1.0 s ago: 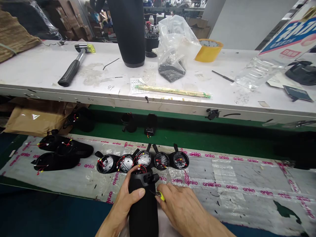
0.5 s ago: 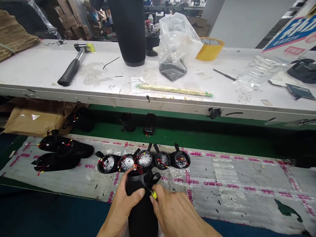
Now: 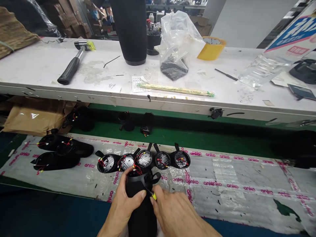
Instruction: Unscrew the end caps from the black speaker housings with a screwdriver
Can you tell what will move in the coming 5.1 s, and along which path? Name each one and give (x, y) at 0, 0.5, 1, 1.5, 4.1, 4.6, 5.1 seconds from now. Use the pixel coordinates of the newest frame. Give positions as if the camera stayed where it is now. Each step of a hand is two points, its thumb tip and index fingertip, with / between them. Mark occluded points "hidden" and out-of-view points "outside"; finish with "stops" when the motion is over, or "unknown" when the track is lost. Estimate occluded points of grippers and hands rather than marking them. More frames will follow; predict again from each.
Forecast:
black speaker housing: (142, 204) (141, 201) (140, 202) (138, 201) (146, 197) (147, 198) (144, 198)
yellow and black screwdriver: (153, 196) (151, 197) (164, 192) (163, 196) (171, 197) (167, 193) (168, 196)
left hand: (145, 186)/(134, 166) (144, 186)/(132, 170) (137, 180)/(128, 169) (131, 176)/(129, 168) (148, 198)/(139, 168) (148, 194)/(149, 170) (147, 198)/(151, 172)
right hand: (157, 200)/(153, 198) (159, 203)/(152, 198) (160, 196)/(157, 189) (155, 207)/(157, 185) (177, 193)/(169, 190) (172, 196)/(166, 192) unknown

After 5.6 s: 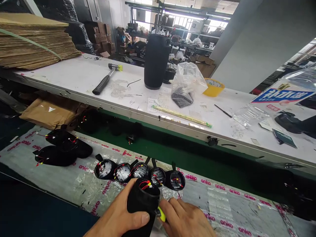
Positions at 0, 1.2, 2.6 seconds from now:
yellow and black screwdriver: (161, 215) (168, 208) (162, 216)
left hand: (148, 214)/(148, 183) (146, 203)/(145, 175) (152, 213)/(147, 180)
right hand: (162, 210)/(161, 210) (165, 207)/(165, 206) (168, 219)/(163, 217)

